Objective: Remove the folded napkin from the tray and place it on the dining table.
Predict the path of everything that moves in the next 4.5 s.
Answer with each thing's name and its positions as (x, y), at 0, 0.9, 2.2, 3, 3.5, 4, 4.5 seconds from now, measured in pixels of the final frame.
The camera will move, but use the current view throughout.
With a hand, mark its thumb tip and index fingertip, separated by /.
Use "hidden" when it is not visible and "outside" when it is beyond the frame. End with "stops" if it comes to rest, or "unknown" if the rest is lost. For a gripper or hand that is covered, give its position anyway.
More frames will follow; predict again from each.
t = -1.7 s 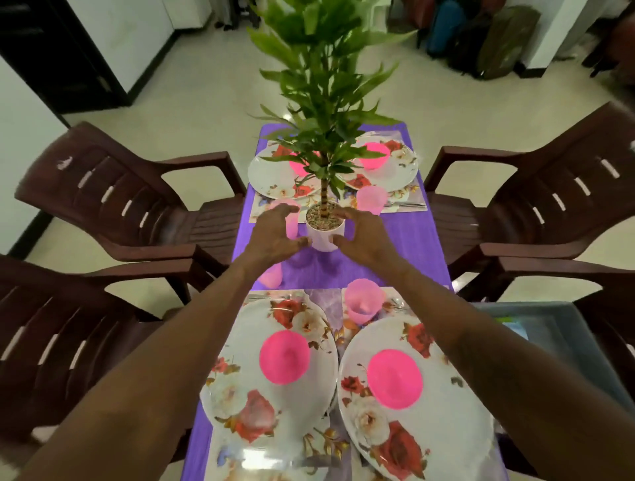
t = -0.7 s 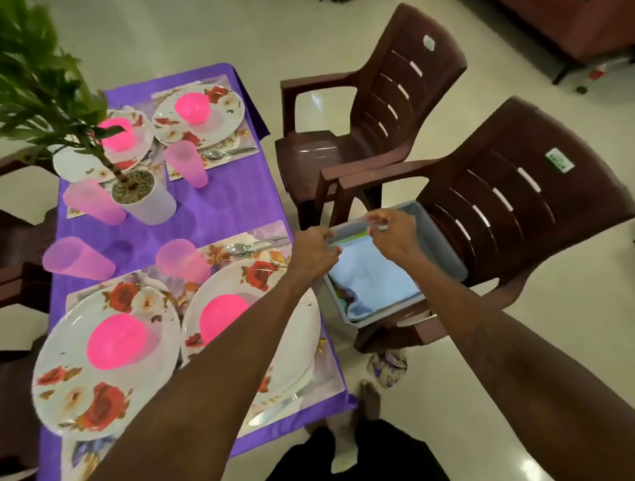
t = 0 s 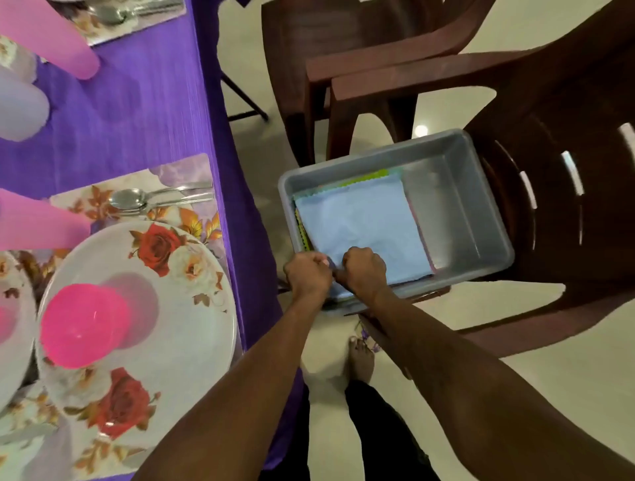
light blue napkin: (363, 228) (361, 247) (243, 296) (249, 286) (249, 288) (246, 280) (220, 261)
left hand: (320, 262)/(327, 263) (341, 267)/(327, 242) (102, 243)/(195, 250) (138, 290)/(132, 244) (129, 310)/(127, 271) (102, 260)/(101, 242) (16, 204)/(48, 200)
right hand: (332, 265)/(351, 268) (372, 238)/(370, 249) (333, 233)/(322, 229) (354, 272)/(362, 220) (361, 265)/(367, 217) (368, 243)/(383, 221) (336, 203)/(354, 198)

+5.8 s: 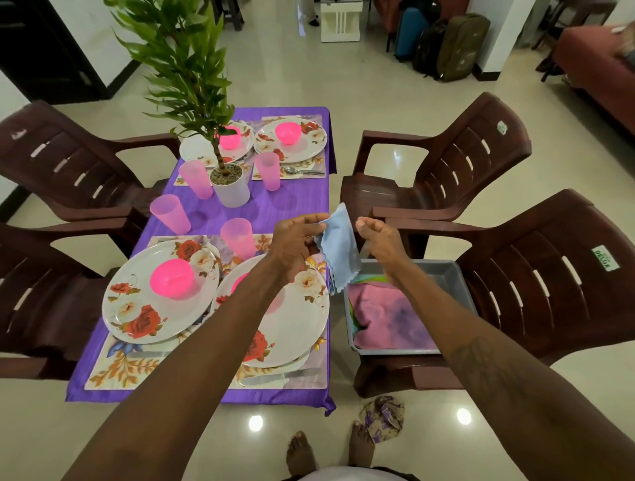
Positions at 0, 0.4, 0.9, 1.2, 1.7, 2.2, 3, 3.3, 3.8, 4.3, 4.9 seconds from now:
light blue napkin: (339, 248) (313, 251) (292, 240) (293, 216) (290, 214) (291, 223) stops
pink napkin: (389, 317) (389, 317) (389, 317) (389, 317) (389, 317) (389, 317) (389, 317) (389, 317) (387, 313) (398, 305) (394, 310)
left hand: (320, 230)/(326, 222) (282, 233)/(284, 225) (274, 237)/(281, 240) (271, 212)/(269, 202) (270, 214)/(272, 208) (270, 222)/(265, 218) (355, 267)/(355, 265) (370, 295)/(367, 300) (367, 321)/(365, 321) (370, 311)/(370, 314) (394, 301)/(391, 302)
right hand: (356, 222)/(351, 224) (332, 234)/(326, 236) (306, 220)/(299, 220) (310, 204)/(311, 202) (307, 220)/(318, 205) (305, 226)/(316, 221) (382, 274)/(382, 269) (391, 300)/(393, 305) (370, 323)/(378, 325) (396, 303)/(397, 318) (402, 298)/(401, 300)

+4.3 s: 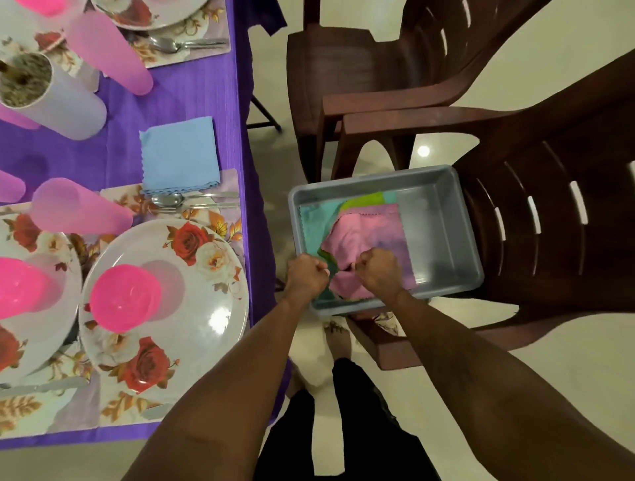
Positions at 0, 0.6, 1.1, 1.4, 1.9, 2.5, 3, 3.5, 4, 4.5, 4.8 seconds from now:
pink napkin: (369, 243) (363, 253) (354, 211) (333, 199) (313, 215) (320, 259) (320, 241) (338, 251) (345, 247) (337, 235) (344, 238)
left hand: (324, 272)/(326, 273) (355, 259)/(352, 259) (374, 188)/(373, 188) (254, 180)/(256, 181) (241, 229)/(285, 277) (245, 219)/(288, 246) (219, 210)/(234, 210) (256, 233)/(261, 230) (261, 231)/(268, 235) (243, 220)/(255, 203) (212, 222)/(213, 234)
right hand: (361, 255)/(362, 274) (369, 248)/(366, 253) (332, 241)/(341, 231) (334, 180)/(334, 192) (288, 191)/(281, 190) (268, 331)/(258, 244) (364, 230)/(353, 236) (387, 236)/(374, 244) (405, 241)/(397, 241) (410, 232)/(407, 210) (443, 233)/(431, 225)

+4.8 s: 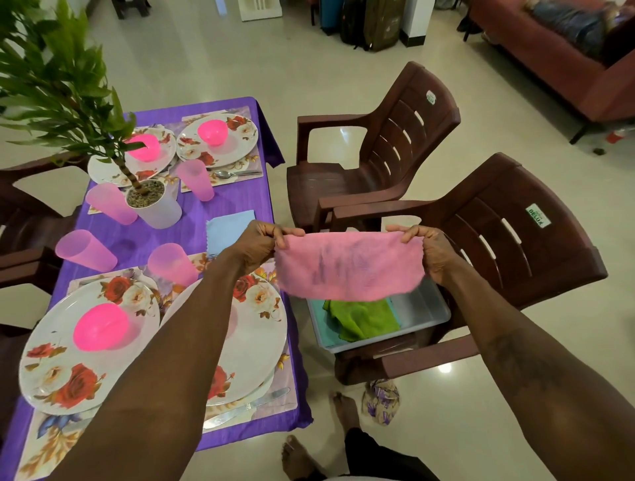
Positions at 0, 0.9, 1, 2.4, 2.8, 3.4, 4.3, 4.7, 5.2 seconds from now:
pink napkin: (349, 265) (342, 226) (340, 224) (322, 239) (293, 229) (180, 234) (67, 317) (86, 375) (109, 418)
left hand: (279, 251)/(289, 249) (273, 212)/(281, 205) (270, 211)/(280, 204) (290, 233)/(298, 204) (253, 207)/(253, 204) (117, 220)/(128, 226) (28, 321)/(32, 317) (50, 394)/(50, 379) (71, 433)/(56, 429)
right hand: (402, 247)/(394, 239) (415, 220)/(402, 214) (418, 214)/(402, 210) (333, 207)/(319, 203) (313, 195)/(303, 187) (180, 205)/(177, 214) (64, 320)/(71, 300) (94, 376)/(93, 362) (123, 411)/(136, 406)

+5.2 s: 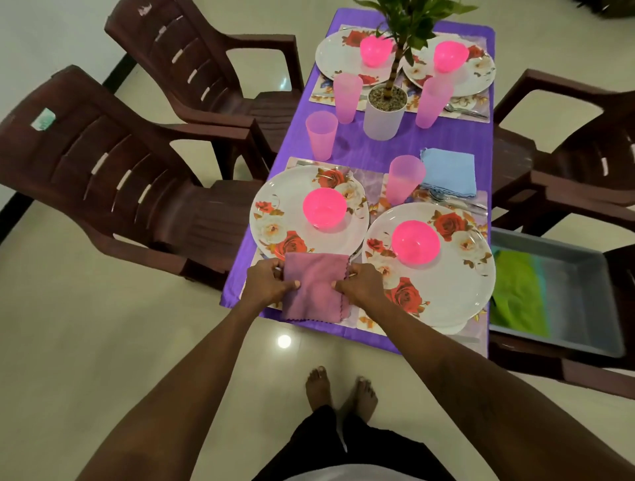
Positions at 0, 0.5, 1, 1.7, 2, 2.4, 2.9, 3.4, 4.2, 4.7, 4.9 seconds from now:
lime green napkin: (518, 292) (518, 292) (518, 292) (524, 285) (522, 284) (560, 281) (605, 255) (586, 239) (562, 232) (556, 236) (547, 239)
left hand: (299, 284)/(288, 275) (339, 272)/(332, 267) (505, 265)/(502, 263) (501, 297)/(491, 294) (493, 298)/(488, 291) (556, 283)/(536, 254) (622, 245)/(629, 228) outside (597, 180)/(604, 202) (565, 210)/(553, 208) (566, 210)/(547, 208)
right hand: (336, 287)/(344, 288) (365, 262)/(364, 266) (514, 258)/(514, 258) (504, 297)/(514, 305) (513, 300)/(514, 303) (619, 249)/(591, 258) outside/(622, 228) outside outside outside/(624, 215) (633, 231)/(611, 225)

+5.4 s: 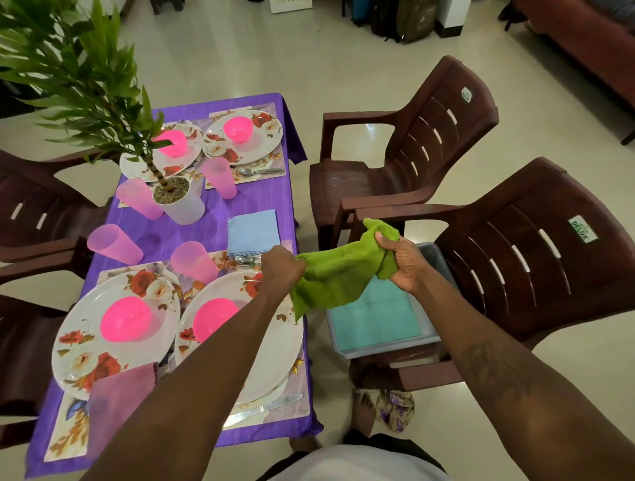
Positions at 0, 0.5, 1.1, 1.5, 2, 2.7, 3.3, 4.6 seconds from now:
lime green napkin: (342, 271) (350, 277) (355, 275) (353, 255) (356, 252) (338, 235) (314, 238) (323, 262)
left hand: (298, 263)/(291, 267) (308, 252)/(292, 261) (296, 244)/(290, 245) (298, 254)/(303, 245) (305, 252)/(298, 244) (298, 214)/(290, 216) (270, 227)/(274, 231) (313, 250)/(314, 239)
right hand: (374, 237)/(369, 228) (383, 248)/(379, 255) (393, 248)/(395, 240) (392, 255)/(393, 239) (396, 250)/(395, 234) (375, 214)/(382, 213) (354, 216)/(357, 224) (331, 251)/(324, 246)

